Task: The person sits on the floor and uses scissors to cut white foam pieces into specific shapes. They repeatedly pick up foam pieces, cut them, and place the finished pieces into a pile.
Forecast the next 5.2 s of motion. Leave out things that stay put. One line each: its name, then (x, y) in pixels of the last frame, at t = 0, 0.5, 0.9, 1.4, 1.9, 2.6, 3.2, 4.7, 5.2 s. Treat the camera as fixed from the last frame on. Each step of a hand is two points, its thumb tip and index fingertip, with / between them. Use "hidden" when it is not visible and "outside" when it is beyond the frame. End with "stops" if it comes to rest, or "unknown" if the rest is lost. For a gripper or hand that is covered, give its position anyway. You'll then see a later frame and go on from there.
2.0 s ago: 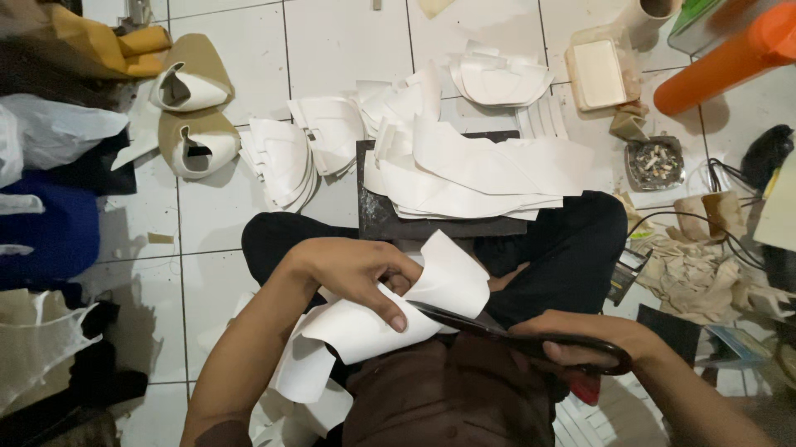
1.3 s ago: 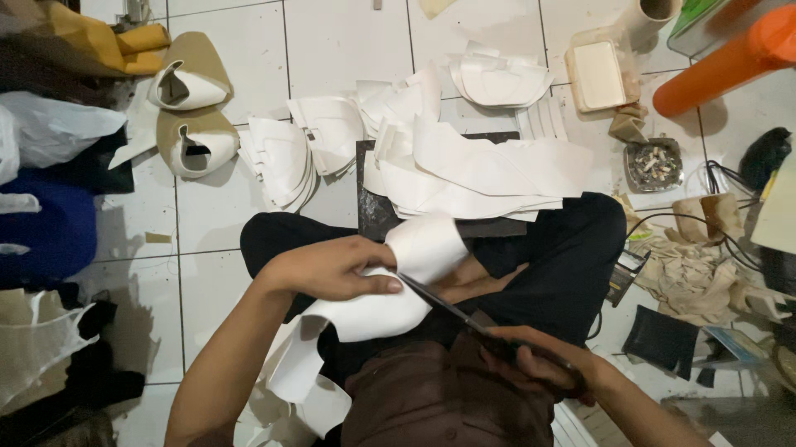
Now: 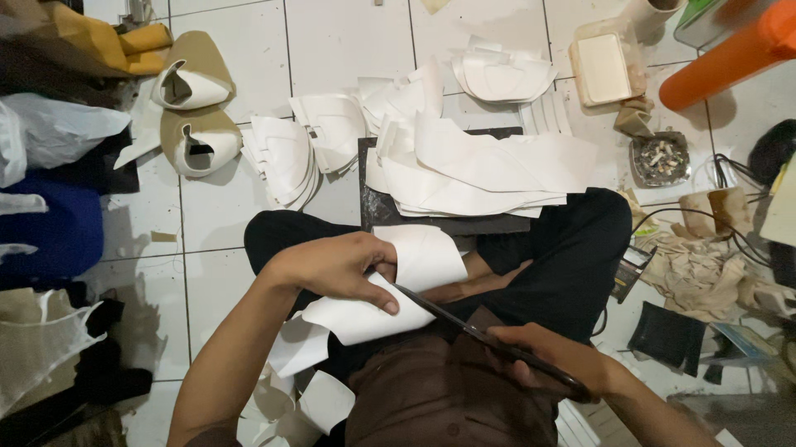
large black-handled scissors: (498, 344) (526, 336) (518, 326) (516, 327) (513, 328) (520, 332) (525, 335) (530, 312) (549, 299)
white foam shoe piece: (425, 255) (430, 262) (452, 264) (465, 267) (534, 162) stops
white foam shoe piece: (366, 318) (358, 307) (333, 324) (302, 345) (395, 335) (466, 228) (405, 225) (439, 232) (402, 217)
white foam shoe piece: hidden hidden hidden hidden hidden (382, 309) (413, 275) (424, 283) (430, 290)
left hand: (396, 319)/(386, 296) (399, 290)/(397, 287) (431, 340)/(426, 337) (447, 395)/(440, 342) (393, 294)/(397, 291) (415, 352)/(415, 312) (365, 260)/(376, 269) (432, 293)/(413, 275) (423, 298)/(427, 269)
right hand: (515, 374)/(487, 377) (526, 359)/(508, 337) (505, 349)/(530, 313) (487, 269)/(490, 249) (497, 249)/(502, 243) (491, 261)/(513, 231) (539, 370)/(545, 342) (530, 358)/(559, 319) (545, 341)/(575, 314)

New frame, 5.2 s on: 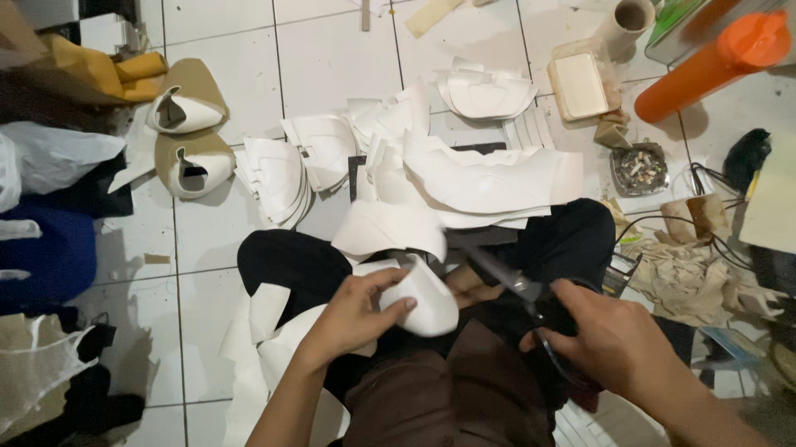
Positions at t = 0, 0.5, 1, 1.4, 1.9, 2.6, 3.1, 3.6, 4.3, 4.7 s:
large black-handled scissors: (535, 305) (521, 346) (534, 340) (534, 340) (534, 340) (525, 347) (514, 372) (492, 358) (518, 346) (536, 348)
white foam shoe piece: (391, 231) (389, 223) (402, 233) (463, 175) stops
white foam shoe piece: (420, 300) (362, 296) (398, 347) (387, 329) (425, 276) (383, 216) (406, 266) (392, 272) (411, 241) (444, 324)
white foam shoe piece: hidden hidden hidden hidden hidden (396, 305) (353, 352) (353, 360) (343, 365) (320, 387)
white foam shoe piece: hidden hidden hidden hidden hidden hidden hidden hidden (294, 285) (315, 315)
left hand: (413, 308)/(416, 281) (360, 248)/(354, 212) (335, 279)/(352, 343) (330, 265)/(365, 262) (352, 299)/(362, 260) (394, 283)/(349, 305) (383, 349)/(377, 321) (389, 352)/(360, 326) (395, 344)/(383, 346) (435, 427)/(429, 416)
right hand: (535, 349)/(562, 320) (514, 378)/(537, 368) (419, 264)/(428, 254) (497, 217)/(502, 208) (417, 334)/(430, 296) (540, 390)/(548, 376) (553, 408)/(501, 403) (518, 383)/(480, 384) (522, 385)/(531, 354) (434, 339)/(455, 372)

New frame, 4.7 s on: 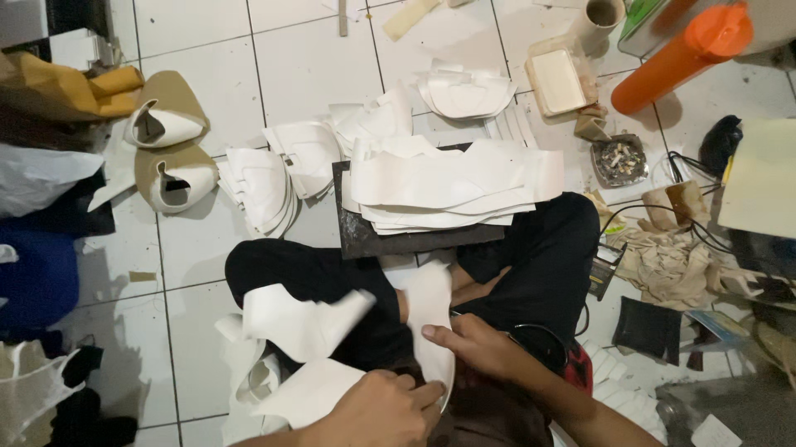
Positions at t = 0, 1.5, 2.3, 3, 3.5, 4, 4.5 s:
large black-handled scissors: (527, 341) hidden (514, 347) (501, 321) (515, 290) (521, 337) (520, 335)
white foam shoe piece: (432, 323) (469, 175) stops
white foam shoe piece: (313, 392) (436, 302) (372, 211) (378, 243) (350, 262) (368, 259) (376, 270)
white foam shoe piece: (305, 320) (393, 381) (393, 296) (396, 321) (373, 365) (346, 332) (392, 348)
left hand: (430, 425)/(424, 415) (414, 363)/(429, 339) (391, 272)/(372, 275) (401, 303)/(385, 291) (390, 320)/(376, 298) (339, 273)/(346, 235) (348, 341)/(354, 327)
right hand: (426, 338)/(448, 370) (487, 232)/(450, 208) (503, 395)/(513, 354) (496, 366)/(529, 336) (500, 321)/(517, 304) (513, 364)/(538, 343) (465, 287)/(451, 324)

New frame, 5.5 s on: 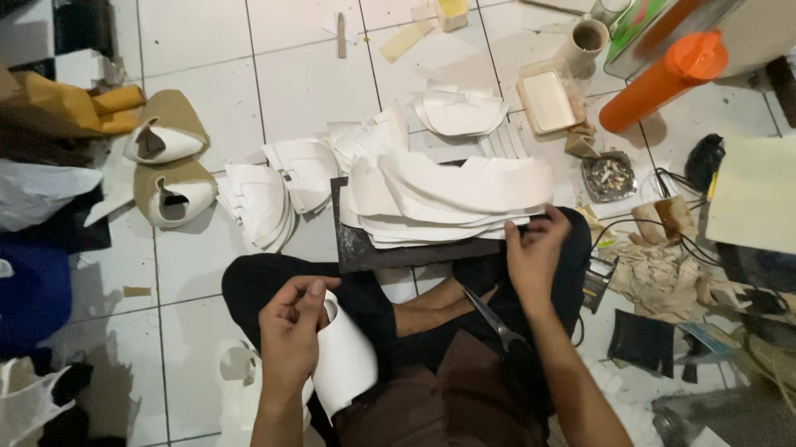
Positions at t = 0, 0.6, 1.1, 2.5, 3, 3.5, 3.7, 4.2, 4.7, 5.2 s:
large black-handled scissors: (512, 348) (515, 349) (517, 350) (482, 380) (480, 375) (512, 359) (509, 359) (492, 358) stops
white foam shoe piece: (345, 358) (471, 273) (349, 295) (429, 300) (437, 303) (412, 308) (464, 363) (549, 214) (663, 101) (487, 193)
white foam shoe piece: hidden hidden (371, 357) (392, 355) (390, 345) (351, 359) (390, 392) (384, 336) (351, 344) (362, 355)
left hand: (321, 288)/(338, 295) (419, 368)/(417, 360) (370, 352)/(363, 295) (393, 349)/(385, 315) (388, 343)/(406, 304) (364, 364)/(382, 332) (388, 406)/(440, 383) (372, 350)/(372, 279) (326, 351)/(339, 298) (342, 360)/(357, 310)
right hand: (513, 231)/(547, 214) (475, 294)/(492, 269) (520, 389)/(533, 352) (488, 411)/(484, 405) (497, 411)/(481, 400) (517, 395)/(529, 374) (554, 340)/(469, 360) (507, 292)/(547, 223) (610, 189)/(661, 138) (499, 172)/(475, 170)

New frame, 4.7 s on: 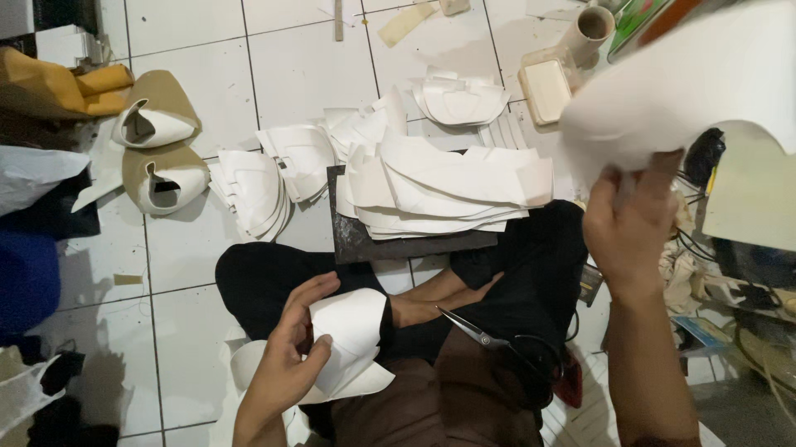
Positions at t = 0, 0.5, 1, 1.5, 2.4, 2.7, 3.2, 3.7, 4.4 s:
large black-handled scissors: (507, 349) (507, 349) (507, 349) (507, 349) (507, 349) (507, 349) (483, 355) (521, 354) (491, 378)
white foam shoe piece: (678, 93) (489, 185) (492, 168) (457, 176) stops
white foam shoe piece: (348, 338) (359, 349) (364, 360) (378, 299) (492, 260) (537, 248) (348, 236) (359, 217) (408, 282)
white foam shoe piece: hidden hidden hidden hidden hidden hidden (373, 297) (388, 311) (368, 389)
left hand: (323, 345)/(337, 291) (339, 353)/(355, 304) (353, 363)/(354, 314) (348, 334)/(368, 313) (411, 350)/(365, 243) (408, 357)/(406, 258) (330, 286)/(340, 285) (363, 290)/(381, 289) (374, 346)/(372, 345)
right hand: (616, 184)/(674, 132) (502, 164)/(476, 162) (496, 163)/(474, 139) (427, 185)/(430, 173) (473, 282)/(485, 249) (507, 287)/(518, 249) (470, 341)/(449, 325) (525, 379)/(533, 363) (517, 412)/(502, 407)

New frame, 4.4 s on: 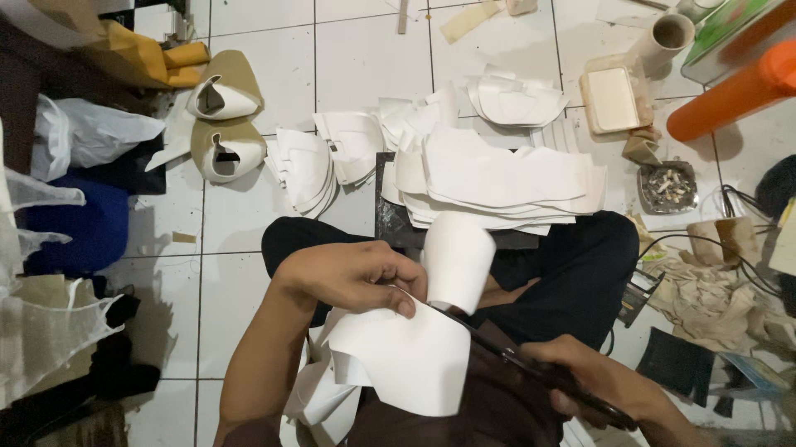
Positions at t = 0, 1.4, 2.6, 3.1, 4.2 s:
large black-handled scissors: (529, 365) (544, 365) (584, 376) hidden (512, 361)
white foam shoe piece: (458, 258) (456, 255) (529, 166) stops
white foam shoe piece: (404, 358) (330, 257) (477, 305) (522, 220) (463, 209)
white foam shoe piece: hidden hidden (378, 341) (443, 275) (409, 250)
left hand: (415, 318)/(412, 318) (331, 266)/(343, 241) (546, 356)/(568, 317) (482, 288)/(464, 277) (422, 235)/(424, 224)
right hand: (551, 402)/(532, 400) (545, 403)/(556, 370) (450, 336)/(467, 264) (518, 234)/(530, 204) (526, 407)/(483, 351)

